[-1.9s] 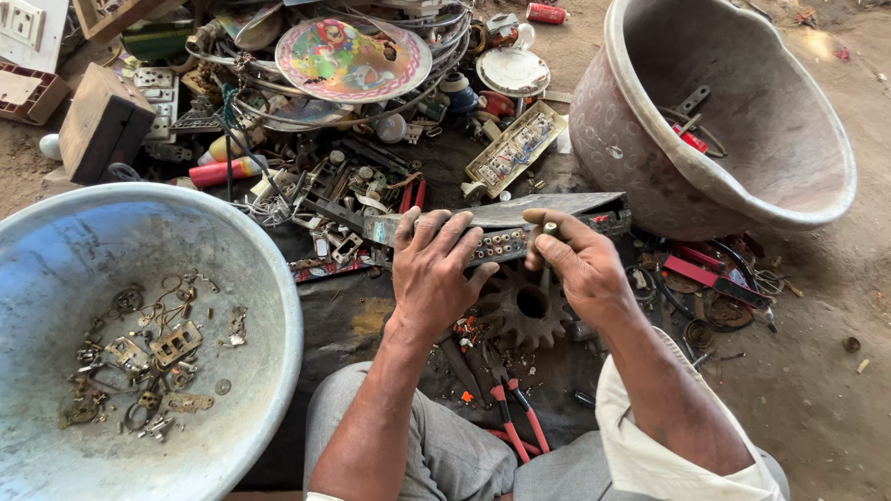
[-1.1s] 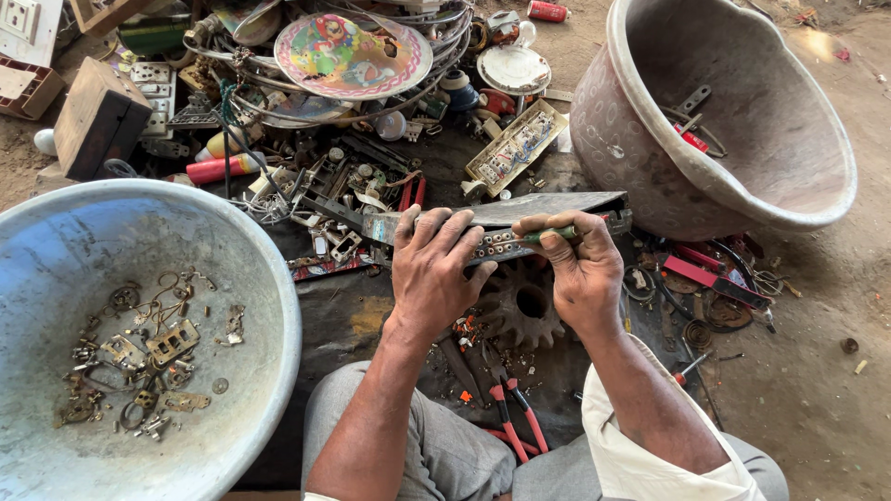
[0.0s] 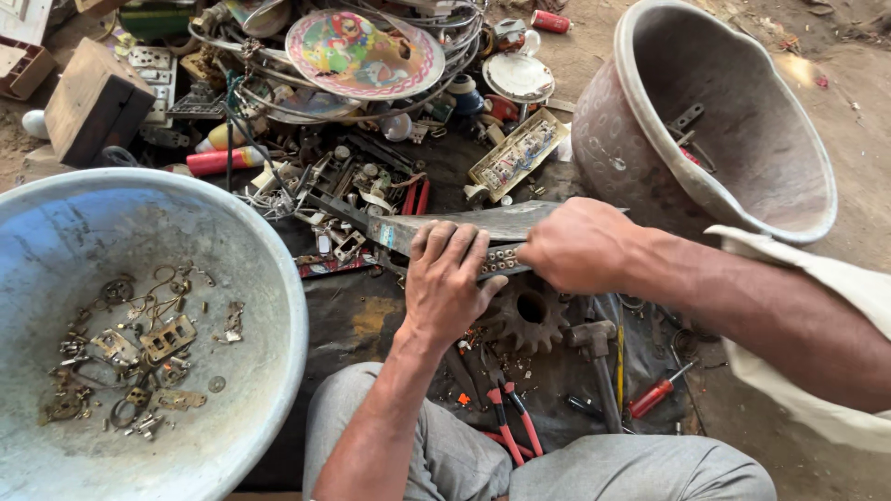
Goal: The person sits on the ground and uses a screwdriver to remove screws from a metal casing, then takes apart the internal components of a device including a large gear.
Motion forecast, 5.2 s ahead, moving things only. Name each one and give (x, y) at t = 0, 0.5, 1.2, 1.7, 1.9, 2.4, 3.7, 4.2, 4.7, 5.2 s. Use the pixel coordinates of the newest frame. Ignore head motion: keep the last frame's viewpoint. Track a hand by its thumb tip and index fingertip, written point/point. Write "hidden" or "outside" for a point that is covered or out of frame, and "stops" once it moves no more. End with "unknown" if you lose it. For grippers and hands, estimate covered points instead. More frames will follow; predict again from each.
small green-handled screwdriver: (527, 248) (522, 254) hidden hidden hidden hidden hidden (536, 231) (538, 229) (522, 236)
left hand: (501, 283)/(484, 233) (503, 277)/(482, 226) (504, 283)/(487, 234) (504, 277)/(487, 229) (505, 278)/(487, 229) (508, 276)/(490, 230) (504, 238)/(504, 229) (509, 232)/(503, 229) (509, 232)/(500, 237) (510, 230)/(506, 227)
right hand: (537, 266)/(544, 263) (540, 263)/(530, 259) (531, 268)/(520, 268) (542, 260)/(545, 250) (531, 255)/(556, 259) (534, 250)/(547, 248) (509, 200)/(507, 195) (536, 230)/(549, 222) (547, 236)/(560, 198) (548, 251)/(524, 230)

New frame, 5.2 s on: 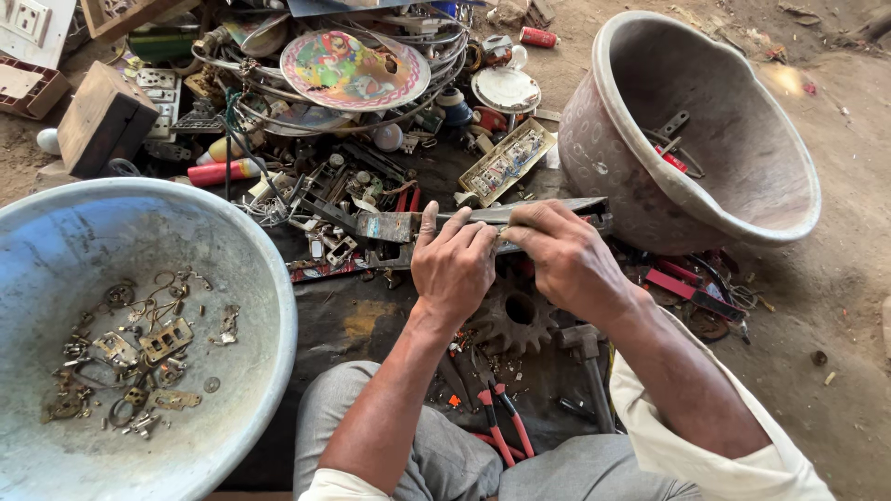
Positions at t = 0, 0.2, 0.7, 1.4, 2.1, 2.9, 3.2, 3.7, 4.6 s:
small green-handled screwdriver: (504, 237) (513, 226) (514, 230) (508, 223) (503, 234) (544, 302) (550, 256) (525, 354) (483, 379)
left hand: (496, 233)/(493, 230) (495, 232)/(492, 231) (496, 232)/(489, 234) (491, 233)/(490, 213) (489, 238)/(489, 217) (484, 243)/(484, 234) (485, 248)/(484, 236) (486, 243)/(474, 227) (503, 288)/(479, 265)
right hand: (531, 250)/(506, 230) (520, 228)/(542, 190) (521, 223)/(536, 213) (537, 225)/(526, 205) (533, 238)/(502, 218) (557, 287)/(549, 268) (557, 263)/(570, 244) (528, 356)/(532, 337) (481, 380)/(485, 354)

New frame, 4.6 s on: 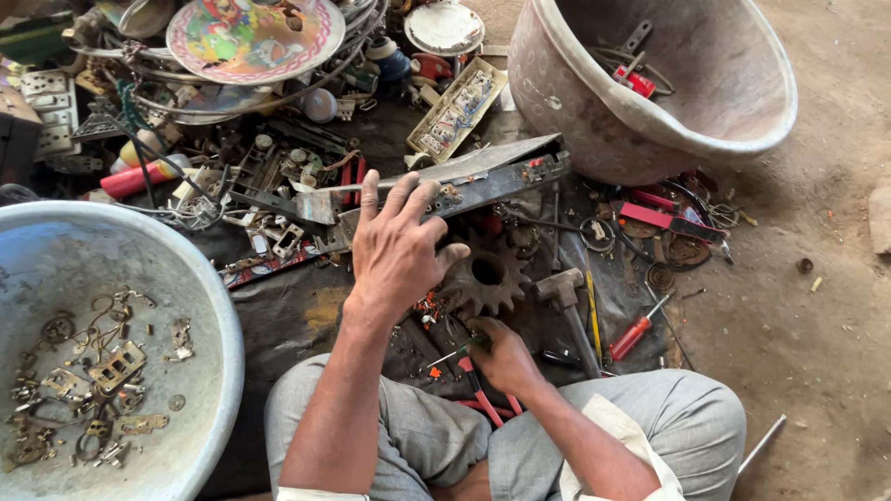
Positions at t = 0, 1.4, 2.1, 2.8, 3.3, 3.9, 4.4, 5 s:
gray metal device casing with sockets: (445, 191) (435, 195) (436, 199) (435, 192) (423, 196) (422, 198) (422, 198) (433, 194)
long screwdriver with blue and red handle: (760, 444) (476, 323) (479, 374) (453, 216) (436, 193) (409, 212) (402, 226) (425, 236)
left hand: (466, 255)/(437, 234) (410, 200)/(425, 199) (360, 163)/(388, 170) (413, 183)/(416, 148) (449, 209)/(458, 175) (446, 202)/(435, 145) (426, 227)/(396, 128) (418, 216)/(438, 180)
right hand: (468, 346)/(469, 319) (501, 351)/(504, 324) (486, 423)/(481, 378) (498, 237)/(478, 185) (503, 179)/(462, 160) (467, 193)/(433, 183) (448, 208)/(447, 192) (446, 214)/(443, 182)

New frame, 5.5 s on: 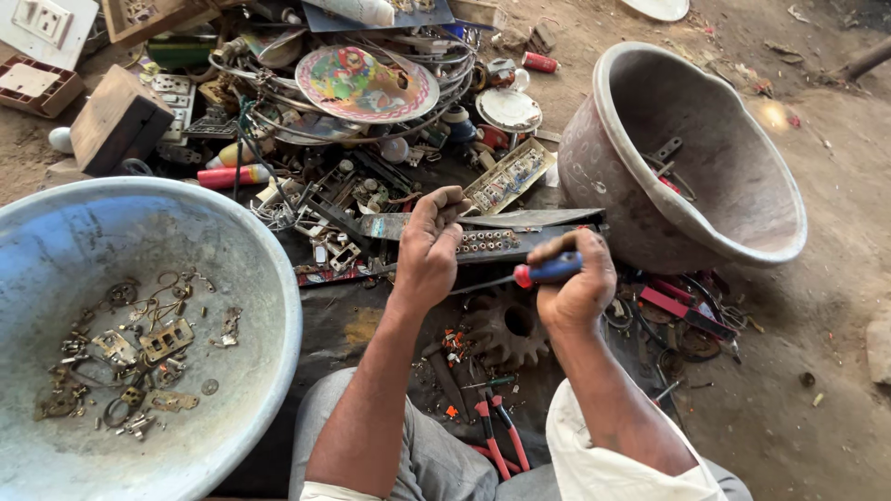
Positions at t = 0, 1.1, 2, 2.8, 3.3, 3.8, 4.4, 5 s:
long screwdriver with blue and red handle: (525, 276) (629, 172) (629, 186) (640, 185) (686, 313) (673, 305) (616, 114) (622, 116)
left hand: (453, 227)/(459, 193) (484, 238)/(489, 223) (484, 236)/(486, 221) (430, 214)/(431, 204) (434, 238)/(434, 238) (437, 235)/(437, 234) (453, 235)/(468, 218) (456, 238)/(469, 225)
right hand: (581, 225)/(570, 236) (798, 52)/(751, 85) (719, 169)/(728, 126) (720, 168)/(768, 96) (744, 347)/(732, 297) (735, 354)/(688, 302) (789, 2)/(756, 24) (697, 37)/outside

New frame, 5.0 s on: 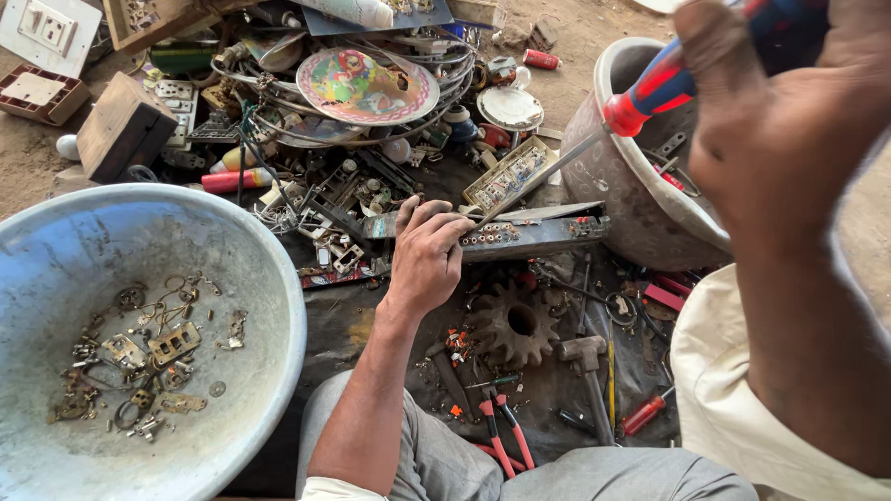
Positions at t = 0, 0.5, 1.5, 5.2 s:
long screwdriver with blue and red handle: (620, 117) (634, 130) (601, 110) (550, 70)
left hand: (458, 238)/(471, 225) (455, 237)/(469, 226) (481, 223)/(485, 211) (466, 197)/(463, 187)
right hand: (694, 37)/outside outside/(753, 26) (699, 52)/(672, 45) (572, 7)/outside

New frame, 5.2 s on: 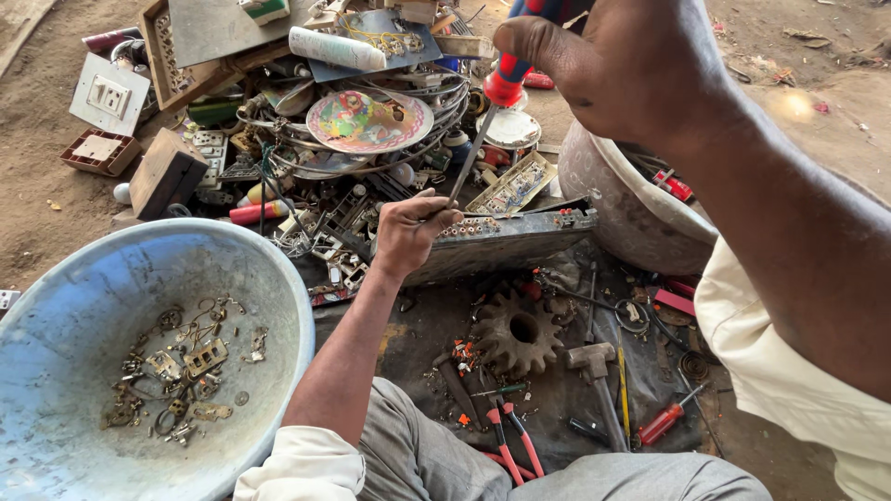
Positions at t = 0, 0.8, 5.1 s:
right hand: (511, 38)/(543, 20) (506, 44)/(550, 40) (501, 65)/(522, 6)

